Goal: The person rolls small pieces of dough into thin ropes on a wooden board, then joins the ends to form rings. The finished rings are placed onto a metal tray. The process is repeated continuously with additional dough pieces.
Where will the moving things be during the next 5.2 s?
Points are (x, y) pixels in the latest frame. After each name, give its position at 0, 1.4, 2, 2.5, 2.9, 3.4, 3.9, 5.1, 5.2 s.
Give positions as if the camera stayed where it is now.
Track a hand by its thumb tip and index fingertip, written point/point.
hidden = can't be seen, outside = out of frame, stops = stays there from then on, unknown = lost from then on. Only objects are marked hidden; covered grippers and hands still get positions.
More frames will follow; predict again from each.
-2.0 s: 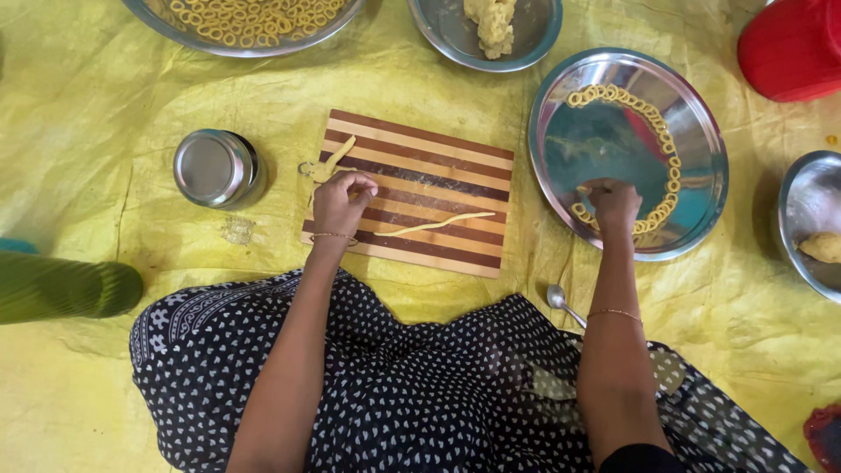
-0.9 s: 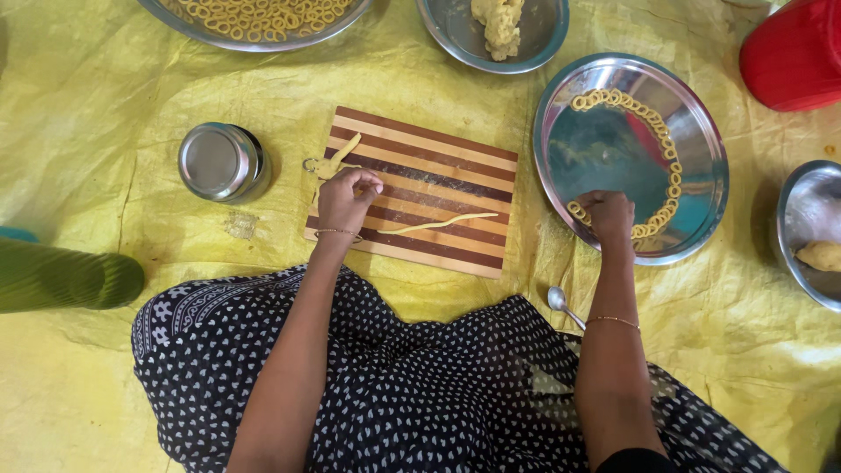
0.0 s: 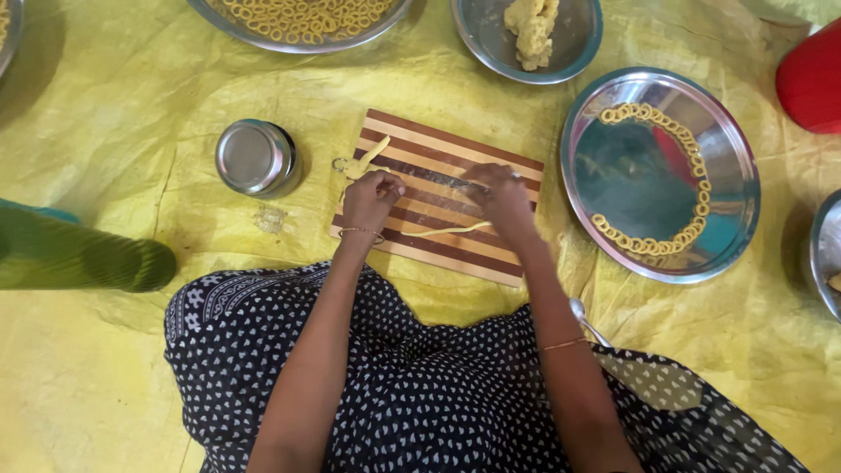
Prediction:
thin dough rope: (448, 230) (465, 220) (455, 240) (455, 206) (459, 197) (459, 199) (447, 206) (451, 202) (457, 212)
left hand: (401, 188)/(399, 184) (390, 174)/(391, 166) (405, 186)/(404, 182) (432, 202)/(439, 208) (436, 217)/(439, 211) (433, 213)/(436, 210) (430, 208)/(433, 200) (427, 206)/(427, 205) (418, 194)/(420, 194)
right hand: (466, 191)/(467, 180) (401, 193)/(418, 154) (436, 243)/(432, 232) (461, 213)/(458, 202) (464, 205)/(462, 192) (465, 205)/(461, 190) (445, 219)/(446, 192) (451, 215)/(449, 199) (446, 215)/(436, 206)

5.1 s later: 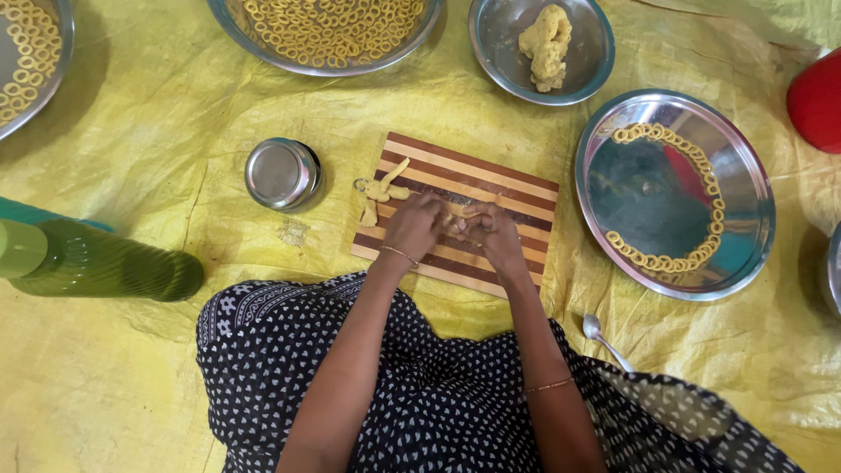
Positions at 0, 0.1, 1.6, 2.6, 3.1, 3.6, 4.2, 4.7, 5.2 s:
thin dough rope: (465, 215) (471, 226) (464, 245) stops
small dough ring: hidden (431, 206) (417, 207) (416, 193) (427, 204) (447, 218) (611, 217) (604, 222) (608, 226)
left hand: (442, 220)/(442, 218) (433, 207)/(435, 208) (418, 193)/(423, 198) (414, 200)/(417, 191) (425, 210)/(430, 202) (441, 219)/(440, 211) (424, 201)/(425, 197) stops
right hand: (465, 228)/(463, 212) (460, 228)/(451, 219) (511, 229)/(512, 218) (512, 228)/(515, 217) (517, 219)/(517, 205) (452, 221)/(444, 203) (618, 214)/(614, 198) (625, 226)/(607, 203) (627, 224)/(612, 196)

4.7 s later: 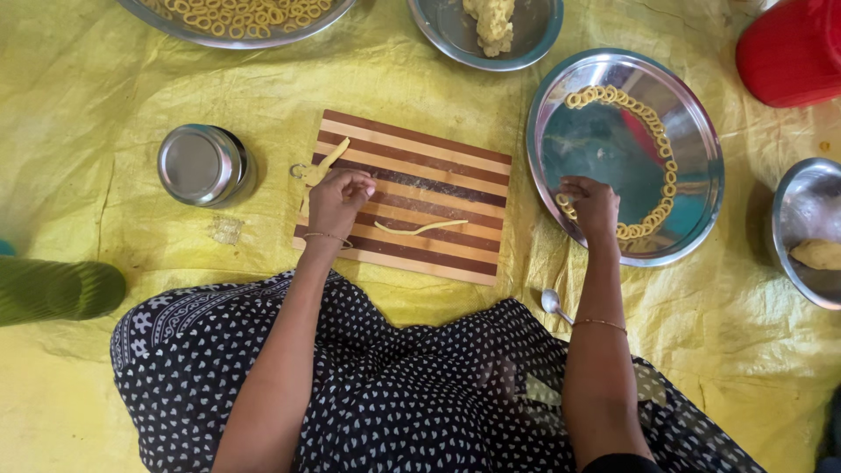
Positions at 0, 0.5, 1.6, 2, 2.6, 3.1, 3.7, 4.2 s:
thin dough rope: (420, 230) (420, 230) (435, 210) (437, 234) (429, 212) (430, 250) (428, 249) (430, 234)
left hand: (371, 189)/(372, 185) (372, 188)/(372, 183) (361, 173)/(362, 166) (361, 172)/(362, 165) (356, 164)/(358, 159) (361, 176)/(364, 173) (356, 280)/(368, 196) (365, 269)/(368, 187)
right hand: (583, 202)/(566, 179) (585, 201)/(569, 172) (373, 155)/(396, 120) (361, 207)/(381, 166) (365, 150)/(389, 114) (358, 229)/(380, 189) (446, 219)/(477, 197) (434, 232)/(418, 219)

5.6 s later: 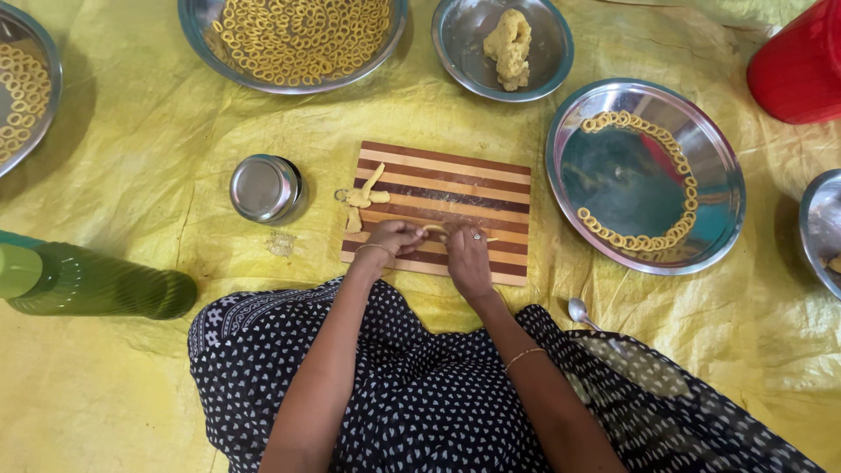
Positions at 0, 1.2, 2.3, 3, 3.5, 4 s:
left hand: (421, 233)/(424, 234) (431, 231)/(433, 224) (426, 230)/(420, 219) (415, 204)/(418, 202) (418, 206)/(417, 199) (411, 195)/(420, 198)

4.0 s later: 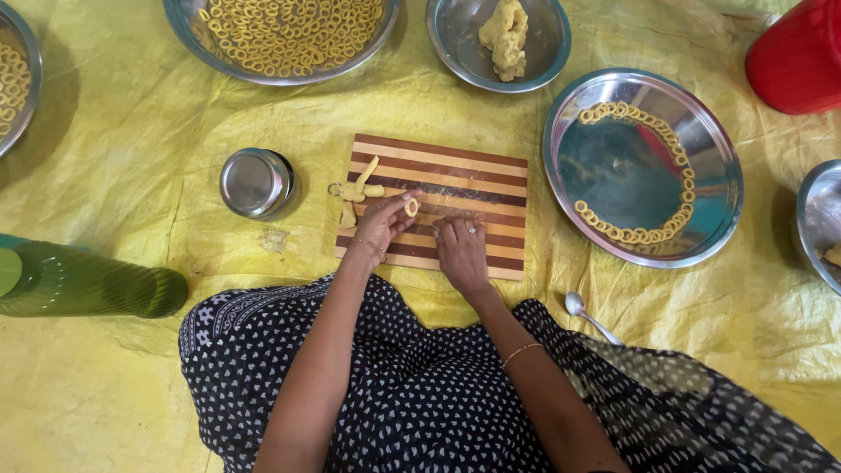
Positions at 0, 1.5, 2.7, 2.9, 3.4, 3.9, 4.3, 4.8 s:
thin dough rope: (439, 233) (438, 232) (439, 233) (439, 234) (458, 217) (467, 221) (462, 219) (457, 216)
small dough ring: (411, 208) (411, 201) (408, 208) (408, 210) (410, 197) (419, 201) (430, 199) (583, 182)
left hand: (408, 192)/(417, 195) (409, 199)/(415, 195) (406, 192)/(414, 201) (406, 193)/(415, 202) (404, 196)/(410, 194) (418, 211)/(416, 207) (416, 206)/(411, 201) (404, 193)/(402, 191)
right hand: (438, 234)/(438, 225) (437, 233)/(438, 224) (438, 233)/(439, 222) (438, 234)/(439, 222) (458, 220)/(468, 219) (432, 201)/(426, 195) (457, 201)/(437, 198) (596, 186)/(594, 175)

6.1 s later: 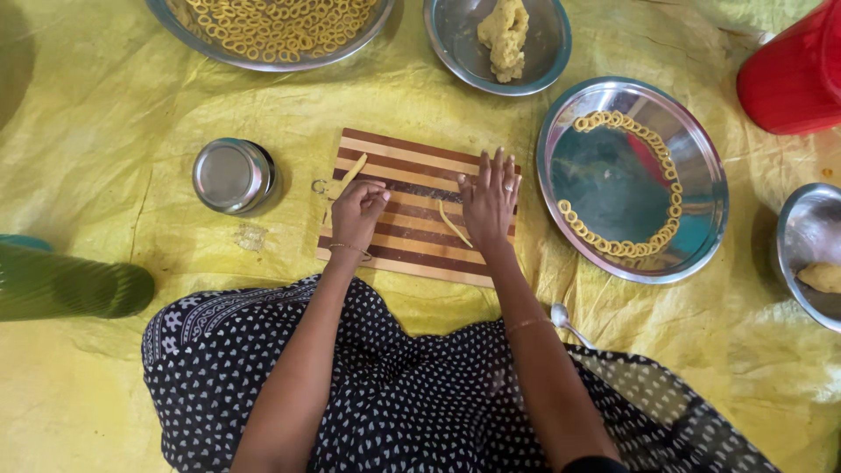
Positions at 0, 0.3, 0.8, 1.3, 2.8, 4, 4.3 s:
thin dough rope: (451, 225) (448, 219) (445, 208) (441, 198) (438, 188) (459, 188) hidden
left hand: (385, 194)/(384, 193) (357, 204)/(327, 174) (375, 244)/(327, 172) stops
right hand: (462, 178)/(486, 157) (406, 206)/(429, 171) (441, 187)/(468, 155) (447, 167)/(477, 141) (442, 178)/(462, 146) (467, 191)/(472, 179) (410, 198)/(431, 167)

